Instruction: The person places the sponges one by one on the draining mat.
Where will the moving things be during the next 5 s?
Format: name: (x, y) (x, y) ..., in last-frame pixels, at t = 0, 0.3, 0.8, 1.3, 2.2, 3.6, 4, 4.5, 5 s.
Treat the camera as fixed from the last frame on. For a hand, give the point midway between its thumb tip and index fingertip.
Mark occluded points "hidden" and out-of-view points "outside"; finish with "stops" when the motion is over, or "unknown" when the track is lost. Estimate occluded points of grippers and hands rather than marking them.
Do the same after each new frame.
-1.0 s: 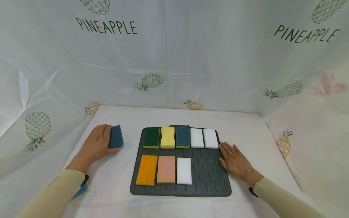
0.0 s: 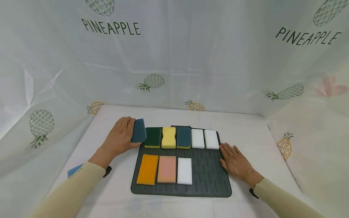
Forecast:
dark teal sponge: (137, 131) (155, 136) (186, 152) (202, 169) stops
left hand: (135, 134) (154, 139) (188, 156) (205, 171) (204, 173) (187, 160) (149, 159) (94, 170) (76, 178)

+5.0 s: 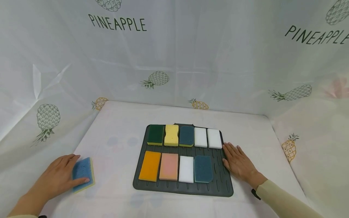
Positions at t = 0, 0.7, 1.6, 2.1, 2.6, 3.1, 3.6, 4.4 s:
light blue and yellow sponge: (83, 174) (85, 172) (88, 161) (101, 147) (112, 138) (128, 132) (162, 137) (221, 168)
left hand: (80, 172) (83, 177) (84, 164) (96, 150) (107, 139) (125, 134) (162, 139) (222, 169)

